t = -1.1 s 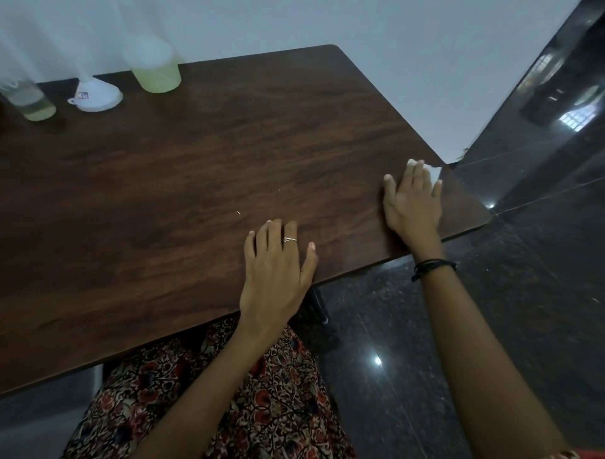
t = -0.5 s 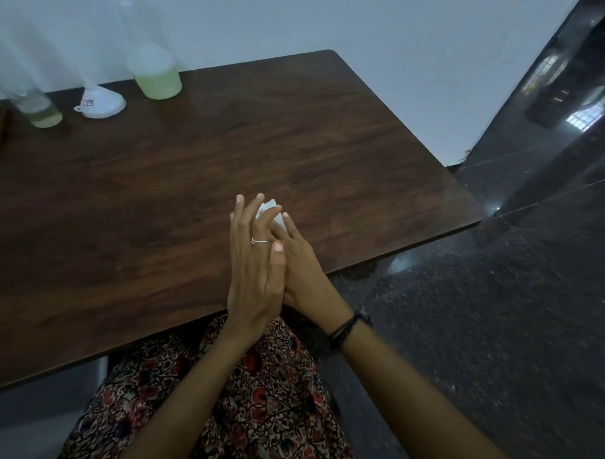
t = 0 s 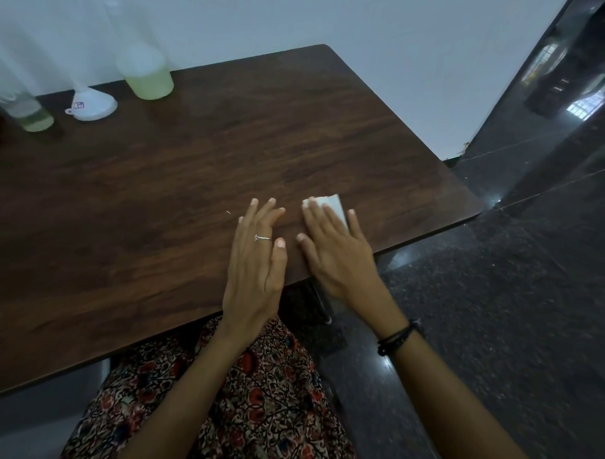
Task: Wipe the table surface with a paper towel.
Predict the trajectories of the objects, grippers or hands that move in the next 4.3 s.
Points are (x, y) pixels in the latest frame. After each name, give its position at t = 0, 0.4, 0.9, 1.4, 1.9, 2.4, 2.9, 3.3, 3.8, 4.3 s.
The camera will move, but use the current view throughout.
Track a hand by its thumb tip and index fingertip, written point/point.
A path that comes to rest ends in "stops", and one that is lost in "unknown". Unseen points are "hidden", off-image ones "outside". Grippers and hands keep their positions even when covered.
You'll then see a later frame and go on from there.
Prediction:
white paper towel: (328, 209) (423, 185) (475, 193) (364, 219) (222, 214) (167, 263) (123, 333) (159, 276) (140, 194) (123, 121)
left hand: (280, 235)/(281, 205) (299, 244)/(285, 199) (289, 242)/(278, 203) (223, 226)/(214, 200) (135, 265)/(142, 238) (80, 290)/(100, 261) (47, 331)/(70, 297) (52, 289)/(96, 259) (98, 152)/(132, 156) (98, 115)/(98, 114)
right hand: (305, 234)/(306, 198) (385, 193)/(406, 168) (410, 183)/(467, 179) (296, 222)/(359, 205) (172, 251)/(213, 204) (145, 302)/(158, 263) (108, 351)/(114, 330) (156, 246)/(140, 252) unknown

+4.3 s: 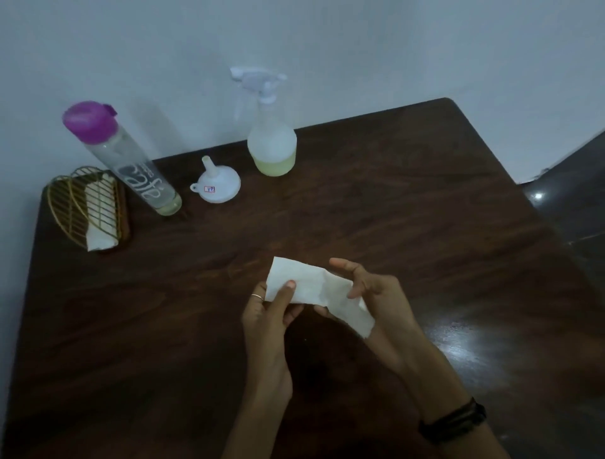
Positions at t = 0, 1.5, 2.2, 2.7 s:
white paper towel: (319, 289) outside outside (572, 199)
left hand: (294, 281)/(285, 270) outside outside (562, 201)/(568, 203)
right hand: (339, 296)/(316, 266) outside outside (586, 200)/(593, 193)

